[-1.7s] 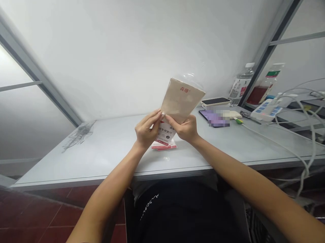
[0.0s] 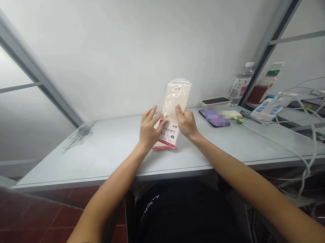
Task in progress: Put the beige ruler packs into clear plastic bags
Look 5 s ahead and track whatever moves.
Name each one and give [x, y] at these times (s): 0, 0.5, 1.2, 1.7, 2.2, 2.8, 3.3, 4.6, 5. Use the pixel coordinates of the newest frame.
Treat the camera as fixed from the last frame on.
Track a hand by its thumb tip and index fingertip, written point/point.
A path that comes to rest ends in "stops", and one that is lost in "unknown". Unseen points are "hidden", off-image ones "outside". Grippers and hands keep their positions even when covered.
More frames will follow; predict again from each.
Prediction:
beige ruler pack with red and white label: [173, 115] [170, 116] [170, 112] [176, 120] [187, 128] [186, 123] [185, 124] [182, 127] [183, 129]
clear plastic bag with snap button: [173, 113] [170, 114] [170, 111] [177, 119] [188, 128] [187, 123] [186, 123] [184, 126] [183, 127]
left hand: [167, 121]/[164, 116] [165, 120]/[165, 119] [163, 118]/[161, 117] [162, 122]/[163, 124] [163, 127]/[168, 129] [169, 125]/[170, 127] [170, 123]/[169, 127] [170, 121]/[167, 131] [169, 123]/[170, 128]
right hand: [177, 106]/[177, 121] [172, 109]/[176, 125] [173, 112]/[176, 126] [177, 124]/[174, 135] [175, 135]/[172, 128] [177, 131]/[173, 127] [175, 131]/[173, 134] stops

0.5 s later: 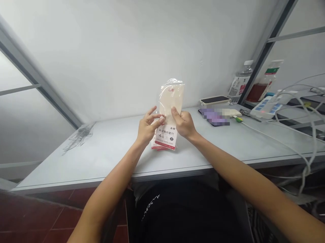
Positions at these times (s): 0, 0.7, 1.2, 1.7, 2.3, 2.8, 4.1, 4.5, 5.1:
beige ruler pack with red and white label: [169, 115] [169, 112] [175, 120] [186, 128] [185, 123] [184, 124] [181, 127] [182, 129] [180, 130]
clear plastic bag with snap button: [169, 114] [168, 110] [175, 119] [187, 128] [185, 123] [185, 123] [182, 125] [182, 127] [181, 128]
left hand: [164, 120]/[164, 119] [162, 118]/[160, 117] [161, 122]/[162, 125] [162, 127]/[167, 129] [168, 125]/[169, 127] [168, 123]/[168, 127] [169, 121]/[166, 131] [168, 123]/[168, 128] [167, 124]/[166, 130]
right hand: [171, 109]/[175, 124] [171, 112]/[176, 126] [176, 124]/[173, 134] [173, 135]/[171, 128] [176, 131]/[172, 127] [174, 130]/[172, 134] [174, 131]/[173, 135] [175, 129]/[174, 133] [174, 131]/[172, 130]

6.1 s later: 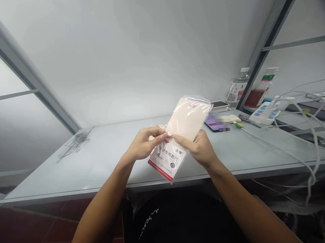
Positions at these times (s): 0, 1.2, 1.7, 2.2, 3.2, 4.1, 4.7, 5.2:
beige ruler pack with red and white label: [179, 138] [169, 121] [166, 124] [141, 127] [133, 137] stops
beige ruler pack with red and white label: hidden [158, 143] [158, 143] [158, 143] [163, 122] [165, 122] [163, 127] [163, 129]
clear plastic bag with snap button: [179, 137] [170, 120] [167, 123] [177, 126] hidden [182, 128] stops
clear plastic bag with snap button: hidden [158, 143] [158, 143] [158, 143] [163, 120] [165, 119] [162, 125] [162, 126]
left hand: [168, 135]/[169, 142] [163, 119]/[161, 124] [158, 119]/[161, 123] [136, 125]/[136, 129] [157, 124]/[157, 131] [160, 127]/[159, 132] [156, 132]/[154, 135] [156, 129]/[155, 133]
right hand: [175, 137]/[171, 134] [171, 118]/[169, 115] [169, 117]/[167, 117] [179, 122]/[181, 124] [159, 126]/[158, 126] unknown

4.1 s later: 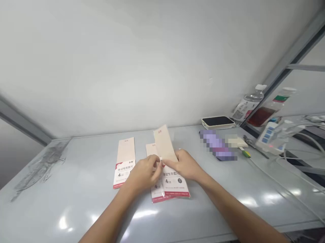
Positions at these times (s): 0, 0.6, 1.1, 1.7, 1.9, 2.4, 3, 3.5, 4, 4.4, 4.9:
beige ruler pack with red and white label: [169, 162] [165, 165] [165, 167] [168, 157] [167, 156] [133, 154] [125, 161] stops
beige ruler pack with red and white label: [155, 177] [155, 177] [155, 177] [155, 177] [155, 177] [155, 177] [155, 177] [158, 157] [165, 168] [165, 172] [165, 174]
clear plastic bag with snap button: [170, 161] [165, 164] [165, 166] [168, 156] [167, 155] [185, 154] [188, 158] [192, 158] stops
clear plastic bag with snap button: [155, 177] [155, 177] [155, 177] [155, 177] [155, 177] [155, 177] [155, 177] [158, 156] [165, 167] [165, 171] [165, 173]
left hand: [160, 164]/[158, 168] [154, 169]/[153, 174] [155, 166]/[153, 172] [153, 162]/[155, 154] [155, 158]/[157, 157] [126, 148]/[125, 157] [153, 171]/[148, 176] [149, 155]/[144, 165] [156, 168]/[158, 162] [151, 171]/[155, 172] [152, 171]/[155, 177]

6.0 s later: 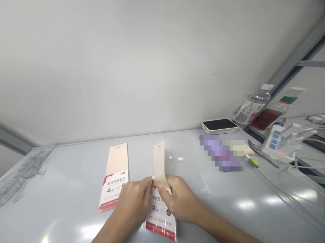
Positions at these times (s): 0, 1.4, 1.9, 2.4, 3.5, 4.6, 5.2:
beige ruler pack with red and white label: [161, 188] [167, 186] [166, 191] [163, 182] [118, 176] [115, 166] [143, 170]
clear plastic bag with snap button: [162, 187] [167, 184] [167, 189] [163, 180] [189, 168] [193, 168] [175, 161]
left hand: [147, 184]/[148, 197] [153, 181]/[157, 190] [154, 185]/[157, 198] [150, 174]/[152, 177] [108, 169]/[100, 179] [116, 159]/[115, 166] [141, 169]/[143, 177]
right hand: [160, 185]/[160, 196] [161, 180]/[166, 195] [162, 187]/[169, 202] [157, 181]/[158, 193] [184, 156]/[190, 153] [188, 152]/[193, 161] [180, 167]/[185, 179]

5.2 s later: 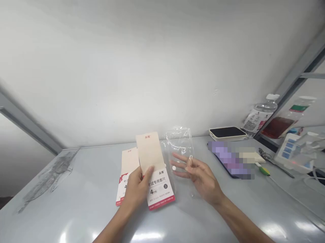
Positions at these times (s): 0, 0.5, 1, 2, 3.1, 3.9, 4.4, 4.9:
beige ruler pack with red and white label: [154, 170] [143, 162] [158, 174] [161, 181] [163, 184] [167, 178] [168, 179] [168, 183]
clear plastic bag with snap button: [183, 162] [180, 172] [183, 173] [182, 182] [171, 181] [168, 177] [169, 178] [169, 181]
left hand: [153, 167]/[154, 175] [144, 161]/[144, 172] [155, 169]/[157, 178] [158, 171]/[157, 172] [156, 170]/[152, 177] [157, 171]/[149, 182] [156, 172]/[152, 176] [159, 175]/[162, 182]
right hand: [186, 165]/[191, 176] [190, 161]/[195, 173] [189, 164]/[181, 148] [182, 161]/[175, 150] [174, 165]/[166, 165] [169, 172]/[164, 170] [168, 176]/[166, 178] [168, 176]/[166, 179]

